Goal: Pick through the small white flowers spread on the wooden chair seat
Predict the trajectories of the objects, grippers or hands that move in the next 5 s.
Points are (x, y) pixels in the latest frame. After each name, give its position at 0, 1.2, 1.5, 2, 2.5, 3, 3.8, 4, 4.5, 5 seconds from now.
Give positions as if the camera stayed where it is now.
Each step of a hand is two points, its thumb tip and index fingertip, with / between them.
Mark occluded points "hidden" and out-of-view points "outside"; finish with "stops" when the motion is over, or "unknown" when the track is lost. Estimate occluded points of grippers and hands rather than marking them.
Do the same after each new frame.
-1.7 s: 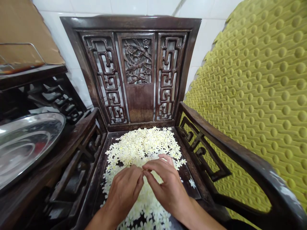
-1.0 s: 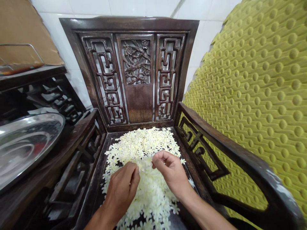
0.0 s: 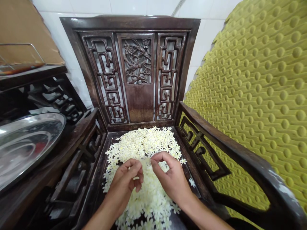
small white flower cluster: hidden (128, 175) (130, 177) (133, 177) (132, 177) (126, 172) (125, 170) (135, 176) (138, 178) (137, 180)
left hand: (140, 162)/(140, 167) (144, 167)/(144, 175) (146, 170)/(148, 174) (147, 171)/(149, 178) (147, 171)/(148, 178) (140, 165)/(139, 172) (126, 153)/(132, 155) (132, 157)/(143, 160) (131, 157)/(146, 157) (131, 158)/(146, 157)
right hand: (153, 161)/(153, 165) (148, 167)/(146, 168) (149, 168)/(146, 169) (151, 167)/(149, 172) (151, 167)/(150, 171) (157, 166)/(156, 171) (150, 166)/(146, 160) (141, 180)/(138, 176) (144, 177)/(140, 180) (144, 178)/(140, 183)

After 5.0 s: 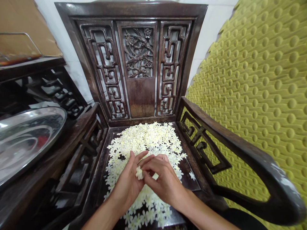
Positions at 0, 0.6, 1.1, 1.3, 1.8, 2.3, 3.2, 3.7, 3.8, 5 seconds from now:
small white flower cluster: (139, 173) (137, 173) (136, 167) (135, 167) (135, 167) (134, 167) (129, 164) (133, 166) stops
left hand: (133, 151)/(148, 151) (141, 155)/(147, 157) (149, 161)/(147, 164) (149, 161)/(147, 164) (149, 161)/(149, 164) (149, 161)/(149, 164) (142, 155)/(140, 162) (146, 158)/(145, 164) (145, 158)/(145, 164) (131, 148)/(138, 154)
right hand: (146, 172)/(142, 176) (151, 164)/(149, 168) (154, 161)/(154, 166) (155, 162)/(155, 167) (154, 161)/(154, 167) (154, 161)/(155, 166) (160, 155)/(159, 161) (151, 160)/(149, 164) (152, 160)/(150, 164) (152, 159)/(150, 152)

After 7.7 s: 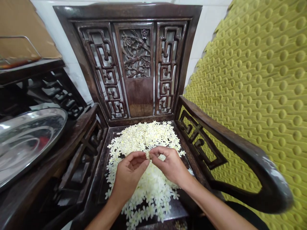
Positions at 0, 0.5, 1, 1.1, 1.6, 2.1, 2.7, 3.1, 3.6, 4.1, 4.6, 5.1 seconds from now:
small white flower cluster: (148, 155) (147, 156) (147, 158) (147, 157) (145, 156) (143, 162) (136, 163) (135, 163) (132, 161) (135, 161) (140, 159) (147, 157)
left hand: (150, 161)/(146, 156) (149, 160)/(145, 157) (148, 159)/(146, 161) (147, 159)/(145, 161) (146, 157)/(142, 160) (141, 154)/(141, 158) (148, 159)/(146, 163) (147, 159)/(145, 164) (143, 156)/(141, 161) (137, 150)/(138, 153) (133, 149)/(145, 152) (148, 158)/(148, 159)
right hand: (151, 155)/(148, 158) (150, 155)/(148, 157) (149, 156)/(148, 159) (151, 155)/(149, 158) (151, 153)/(148, 156) (151, 159)/(148, 162) (151, 158)/(152, 162) (152, 157)/(152, 161) (153, 152)/(153, 151) (153, 151)/(152, 157) (144, 164)/(141, 156) (150, 154)/(150, 157)

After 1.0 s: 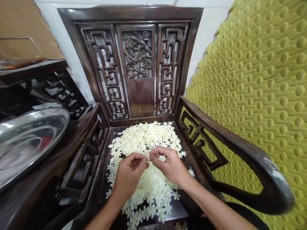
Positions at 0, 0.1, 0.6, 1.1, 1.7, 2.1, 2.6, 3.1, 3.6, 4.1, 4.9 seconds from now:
small white flower cluster: (148, 158) (149, 157) (147, 156) (144, 161) (138, 162) (137, 162) (134, 161) (136, 161) (141, 159) (148, 156) (148, 157)
left hand: (149, 159)/(147, 161) (148, 159)/(146, 161) (148, 157)/(143, 160) (142, 154)/(142, 157) (150, 159)/(147, 162) (148, 159)/(146, 164) (145, 156)/(143, 160) (138, 150)/(139, 153) (135, 148)/(147, 152) (149, 158)/(150, 158) (149, 159)/(152, 159)
right hand: (151, 156)/(149, 158) (152, 155)/(150, 158) (152, 153)/(150, 156) (152, 159)/(150, 161) (152, 158)/(153, 162) (153, 156)/(153, 161) (155, 152)/(154, 151) (154, 151)/(153, 157) (146, 163)/(143, 156) (152, 154)/(151, 157) (153, 156)/(147, 156)

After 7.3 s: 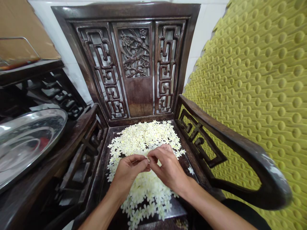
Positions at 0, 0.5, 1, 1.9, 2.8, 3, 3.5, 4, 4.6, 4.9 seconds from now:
left hand: (149, 160)/(149, 161) (148, 160)/(148, 163) (146, 159)/(147, 163) (146, 162)/(146, 166) (147, 162)/(147, 167) (145, 159)/(146, 164) (143, 156)/(145, 160) (141, 154)/(141, 157) (146, 159)/(146, 165) (147, 161)/(147, 167)

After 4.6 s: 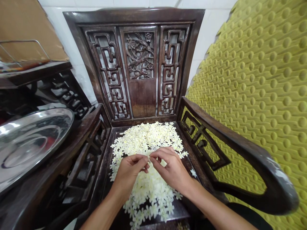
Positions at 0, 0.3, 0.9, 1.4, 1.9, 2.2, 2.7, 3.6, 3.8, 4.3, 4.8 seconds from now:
small white flower: hidden hidden hidden hidden hidden hidden hidden (145, 148) (151, 157) (152, 159) (154, 161)
left hand: (150, 159)/(150, 165) (151, 161)/(151, 167) (151, 161)/(151, 161) (150, 162)/(150, 165) (147, 157)/(147, 162) (150, 158)/(151, 162) (133, 147)/(133, 150) (141, 151)/(139, 147) (151, 159)/(151, 155) (153, 160)/(153, 157) (155, 161)/(153, 162)
right hand: (152, 158)/(150, 161) (154, 160)/(153, 164) (155, 156)/(154, 162) (154, 160)/(153, 165) (153, 159)/(151, 161) (152, 160)/(151, 162) (160, 152)/(156, 150) (148, 148)/(149, 150) (151, 157)/(153, 158) (154, 161)/(154, 161) (158, 160)/(156, 165)

